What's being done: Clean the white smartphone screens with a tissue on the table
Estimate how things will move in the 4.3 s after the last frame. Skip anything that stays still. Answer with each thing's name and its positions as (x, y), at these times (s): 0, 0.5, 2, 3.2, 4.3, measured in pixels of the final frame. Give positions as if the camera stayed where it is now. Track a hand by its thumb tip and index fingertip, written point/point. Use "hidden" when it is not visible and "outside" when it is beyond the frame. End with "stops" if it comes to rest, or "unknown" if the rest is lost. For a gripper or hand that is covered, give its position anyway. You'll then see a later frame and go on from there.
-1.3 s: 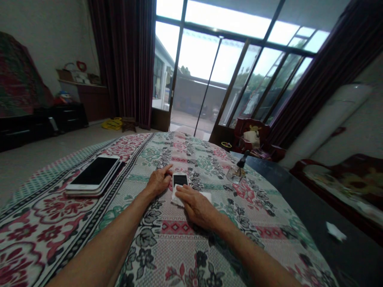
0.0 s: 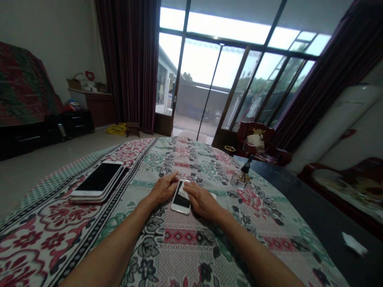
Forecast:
small white smartphone: (183, 198) (183, 196) (184, 185) (188, 186) (181, 190)
white tissue: (194, 193) (199, 196) (201, 182) (205, 190) (204, 197)
left hand: (176, 183)/(181, 176) (175, 201)/(182, 188) (184, 194)/(184, 175) (189, 195)/(184, 171) (184, 192)/(182, 171)
right hand: (189, 194)/(180, 192) (192, 201)/(184, 201) (207, 186)/(197, 178) (204, 182)/(196, 173) (200, 179)/(194, 175)

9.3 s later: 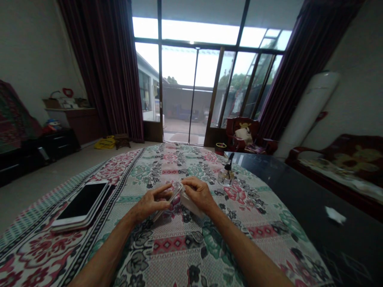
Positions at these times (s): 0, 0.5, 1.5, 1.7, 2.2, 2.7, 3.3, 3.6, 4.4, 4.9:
white tissue: (189, 203) (188, 203) (187, 196) (184, 194) (186, 194) (183, 194) (186, 198) (185, 201) (186, 200) (176, 204)
left hand: (170, 204)/(172, 184) (169, 204)/(171, 183) (166, 206)/(174, 184) (166, 205)/(174, 185) (167, 198)/(175, 185) (171, 201)/(174, 181) (172, 200)/(175, 180) (173, 199)/(176, 179) (174, 199)/(177, 180) (169, 194)/(172, 177)
right hand: (186, 187)/(180, 186) (183, 186)/(177, 186) (186, 182)/(181, 180) (183, 184)/(178, 182) (186, 181)/(182, 179) (184, 184)/(181, 184) (187, 181)/(184, 181) (185, 184)/(182, 184) (187, 182)/(184, 182) (177, 192)/(173, 193)

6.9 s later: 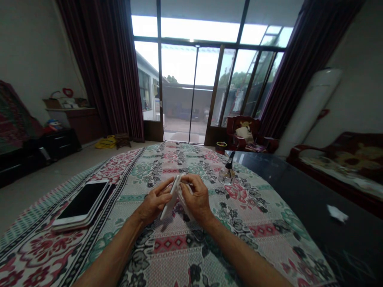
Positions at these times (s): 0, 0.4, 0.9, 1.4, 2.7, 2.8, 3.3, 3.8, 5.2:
small white smartphone: (171, 199) (171, 199) (173, 200) (170, 196) (171, 206) stops
white tissue: (183, 200) (181, 199) (188, 198) (180, 205) (181, 197) (180, 197) (175, 201) (180, 194) (174, 199)
left hand: (172, 195)/(175, 178) (173, 195)/(175, 178) (175, 196)/(178, 179) (172, 192)/(174, 177) (165, 228)/(164, 207) (166, 228)/(164, 208) (165, 226)/(165, 209) (166, 225)/(162, 210) (163, 219)/(161, 206)
right hand: (184, 185)/(181, 181) (183, 187)/(179, 186) (188, 182)/(183, 182) (181, 190)/(177, 191) (185, 193)/(181, 195) (184, 194)/(180, 196) (177, 198)/(176, 202) (182, 191)/(180, 195) (177, 197)/(175, 202)

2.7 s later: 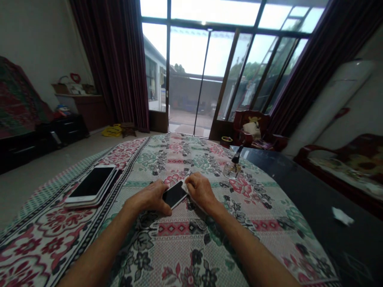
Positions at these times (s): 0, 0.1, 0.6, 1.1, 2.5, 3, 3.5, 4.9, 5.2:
small white smartphone: (175, 195) (175, 194) (173, 196) (175, 194) (172, 194) (179, 190) (178, 188) (177, 188) (182, 185)
white tissue: (186, 187) (184, 186) (179, 190) (185, 184) (179, 188) (188, 182) (187, 181) (180, 179) (171, 184)
left hand: (169, 214)/(168, 194) (170, 214)/(168, 195) (169, 212)/(169, 197) (170, 211)/(166, 197) (167, 206)/(166, 194) (173, 201)/(173, 187) (171, 198)/(169, 184) stops
right hand: (189, 183)/(185, 185) (188, 184)/(184, 186) (181, 187)/(180, 191) (187, 181)/(184, 184) (182, 186)/(179, 190) (190, 179)/(187, 183) (191, 181)/(187, 180) (182, 179)/(180, 182) (172, 183)/(171, 186)

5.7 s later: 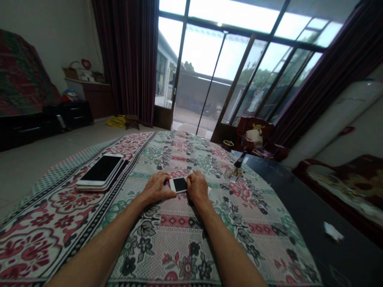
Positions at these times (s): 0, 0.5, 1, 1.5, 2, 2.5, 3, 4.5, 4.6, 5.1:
white tissue: (190, 178) (174, 185) (188, 183) (182, 185) (183, 185) (187, 183) (178, 187) (192, 178) (195, 177) (199, 189)
right hand: (189, 177)/(187, 180) (178, 182)/(177, 185) (190, 180)/(188, 183) (186, 183)/(185, 186) (187, 183)/(185, 187) (191, 180)/(189, 184) (180, 185)/(179, 188) (192, 176)/(190, 178) (197, 175)/(195, 177) (179, 180)/(178, 183)

